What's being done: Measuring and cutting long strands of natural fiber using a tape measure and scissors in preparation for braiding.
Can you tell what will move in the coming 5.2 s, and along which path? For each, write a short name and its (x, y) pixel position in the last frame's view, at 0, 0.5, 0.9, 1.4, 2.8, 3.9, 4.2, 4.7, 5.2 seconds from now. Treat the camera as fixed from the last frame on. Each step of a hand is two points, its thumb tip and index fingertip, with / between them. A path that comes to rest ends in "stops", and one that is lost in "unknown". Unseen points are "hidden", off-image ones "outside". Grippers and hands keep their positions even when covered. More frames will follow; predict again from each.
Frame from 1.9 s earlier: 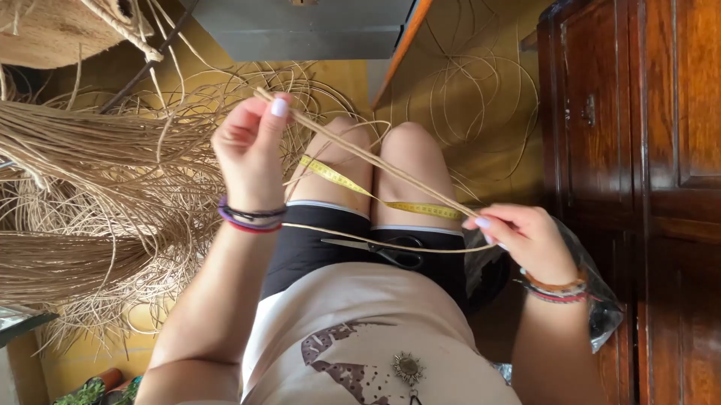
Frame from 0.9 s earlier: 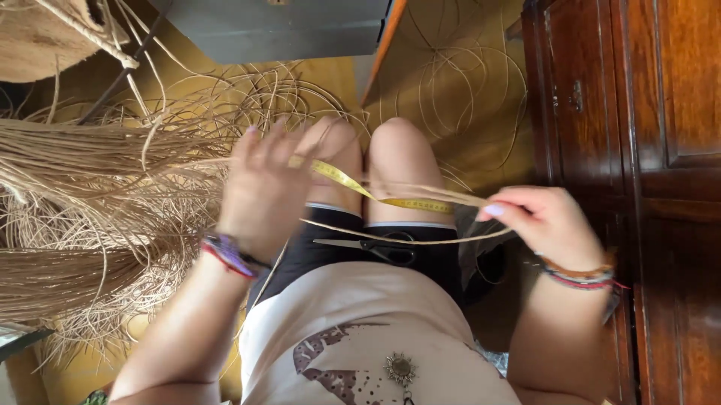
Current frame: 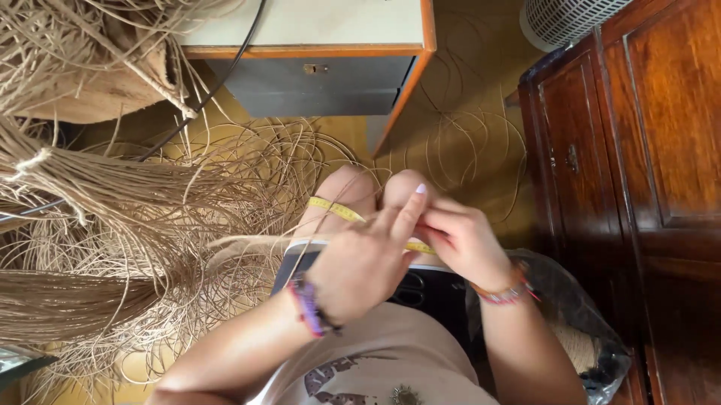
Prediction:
long tan fiber strands: (389, 225) (380, 148) (395, 216) (396, 211) (428, 248) (419, 233) (404, 223) (407, 237) (406, 208)
left hand: (410, 254)/(416, 191) (370, 208)/(359, 200) (334, 211)/(338, 206) (353, 223)/(356, 181) (428, 262)/(429, 213) (366, 238)/(371, 241) (336, 228)/(336, 234) (376, 255)/(383, 242) (306, 211)/(308, 208)
right hand: (417, 227)/(415, 232) (399, 186)/(393, 181) (455, 237)/(444, 230) (461, 226)/(462, 217) (437, 245)/(438, 240) (469, 228)/(465, 229) (466, 221)/(465, 218) (431, 236)/(429, 235) (504, 222)/(501, 221)

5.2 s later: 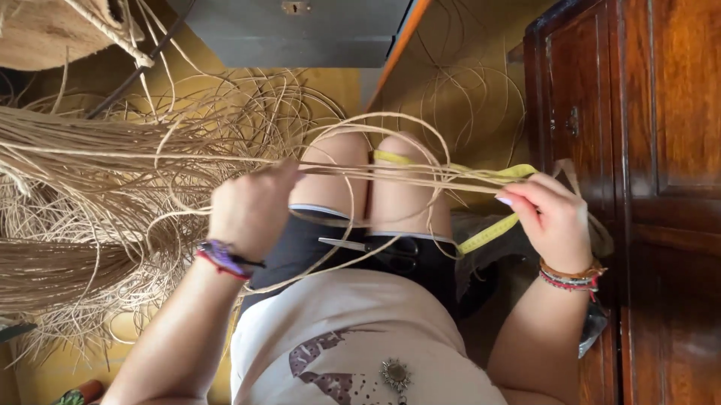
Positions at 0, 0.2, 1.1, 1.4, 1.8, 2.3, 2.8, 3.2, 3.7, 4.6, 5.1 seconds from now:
long tan fiber strands: (400, 177) (394, 166) (389, 233) (391, 221) (378, 229) (372, 229) (376, 220) (405, 214) (361, 197) (359, 183) (391, 213)
left hand: (290, 177)/(293, 174) (290, 175)/(285, 184) (357, 188)/(344, 193) (357, 191)/(344, 198) (334, 177)/(338, 147) (321, 177)/(315, 168) (316, 168)/(314, 144) (407, 228)/(400, 214) (324, 204)/(311, 195) (357, 225)/(357, 227) (356, 218)/(361, 220)
right hand: (503, 193)/(500, 192) (492, 183)/(492, 184) (435, 223)/(430, 227) (437, 210)/(434, 214) (421, 217)/(415, 222) (431, 222)/(424, 225) (432, 215)/(425, 218) (414, 212)/(411, 213) (415, 197)/(409, 195) (434, 155)/(440, 158) (419, 190)/(416, 186)

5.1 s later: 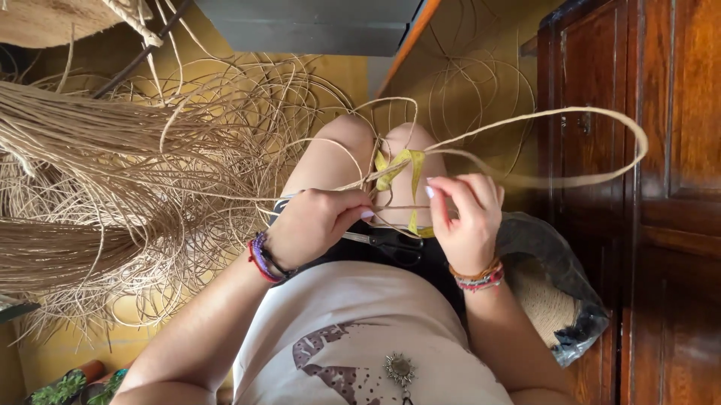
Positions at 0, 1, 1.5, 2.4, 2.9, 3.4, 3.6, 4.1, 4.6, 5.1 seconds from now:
long tan fiber strands: (400, 207) (348, 138) (357, 121) (362, 123) (375, 157) (391, 145) (402, 156) (404, 156) (405, 166) (410, 142)
yellow tape measure: (403, 169) (419, 188) (387, 197) (424, 178) (393, 223) (393, 223) (393, 223) (393, 223) (393, 223) (421, 138)
left hand: (364, 211)/(369, 214) (349, 152)/(342, 157) (348, 137)/(348, 136) (357, 152)/(358, 152) (386, 204)/(389, 205) (363, 193)/(359, 190) (370, 194)/(368, 191) (374, 195)/(369, 194) (376, 172)/(367, 164) (326, 152)/(317, 145)
right hand: (429, 185)/(427, 181) (482, 199)/(472, 215) (438, 236)/(432, 260) (394, 264)/(396, 269) (387, 161)/(383, 142) (430, 151)/(416, 131) (423, 154)/(431, 141) (449, 137)/(440, 151) (438, 170)/(439, 186) (525, 126)/(510, 132)

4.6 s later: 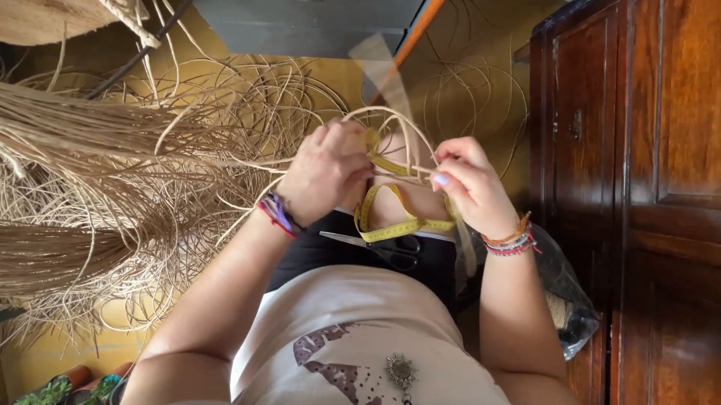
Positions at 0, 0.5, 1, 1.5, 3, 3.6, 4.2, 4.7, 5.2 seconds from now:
long tan fiber strands: (403, 169) (407, 146) (400, 198) (404, 204) (423, 146) (392, 174) (406, 197) (396, 199) (380, 194)
yellow tape measure: (391, 202) (418, 141) (413, 187) stops
left hand: (374, 175)/(365, 167) (324, 154)/(315, 147) (387, 202)/(386, 208) (358, 205)/(350, 215) (355, 173)/(360, 174) (310, 174)/(314, 168) (392, 215)/(375, 200) (391, 213)/(387, 183) (334, 201)/(323, 198)
right hand: (435, 174)/(436, 189) (520, 131)/(505, 137) (417, 219)/(407, 187) (450, 209)/(444, 203) (467, 205)/(479, 173) (486, 192)/(475, 192) (421, 198)/(424, 194) (409, 199)/(416, 202) (419, 199)/(423, 198)

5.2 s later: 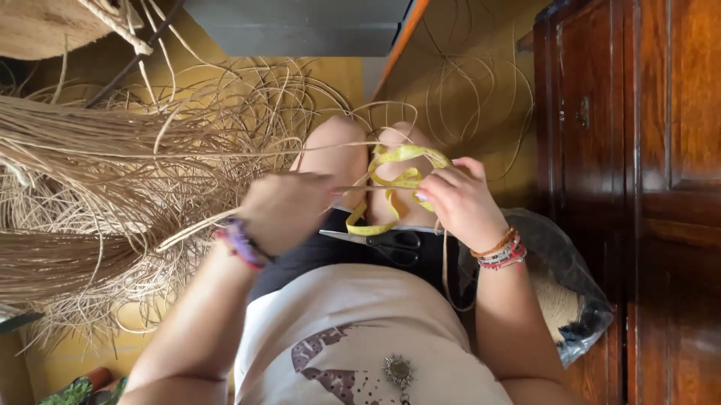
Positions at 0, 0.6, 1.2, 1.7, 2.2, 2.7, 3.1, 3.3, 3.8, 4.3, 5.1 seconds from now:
long tan fiber strands: (377, 188) (411, 183) (408, 175) (413, 145) (408, 172) (419, 174) (416, 166) (409, 151) (407, 158) (408, 155) (384, 201)
left hand: (331, 197)/(320, 194) (373, 185)/(363, 189) (379, 183)/(377, 186) (338, 146)/(339, 152) (383, 179)/(382, 178) (392, 198)/(392, 200) (380, 188)/(377, 195) (381, 191)/(378, 198) (324, 166)/(323, 171) (352, 179)/(348, 192) (338, 208)/(342, 223)
right hand: (417, 192)/(421, 191) (449, 176)/(442, 174) (427, 189)/(424, 179) (480, 165)/(479, 159) (437, 180)/(434, 182) (441, 152)/(430, 176) (451, 156)/(448, 173) (465, 136)/(457, 151) (507, 129)/(500, 128) (457, 137)/(434, 160) (418, 220)/(415, 187)

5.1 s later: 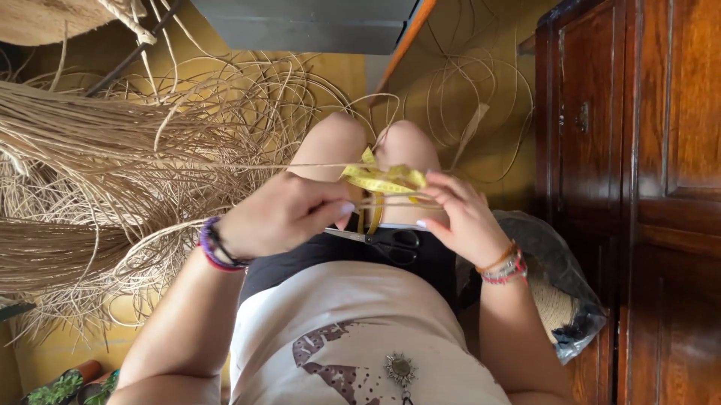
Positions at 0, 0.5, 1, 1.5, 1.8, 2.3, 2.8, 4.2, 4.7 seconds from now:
long tan fiber strands: (389, 204) (384, 196) (391, 189) (392, 201) (376, 196) (377, 200) (390, 201) (390, 211) (360, 167)
black-handled scissors: (376, 240) (376, 240) (376, 240) (376, 240) (376, 240) (376, 240) (376, 240) (417, 218) (375, 251)
left hand: (345, 211)/(348, 225) (296, 180)/(315, 175) (360, 196)/(364, 196) (382, 204)/(374, 207) (322, 203)/(312, 206) (322, 200)/(328, 202) (388, 206)/(378, 207) (383, 221)/(377, 243) (354, 180)/(353, 203)
right hand: (421, 224)/(420, 191) (460, 220)/(454, 221) (426, 195)/(424, 195) (405, 201)/(403, 197) (431, 196)/(428, 200) (414, 204)/(421, 153) (398, 200)/(395, 202) (417, 253)/(408, 241) (401, 256)/(391, 244)

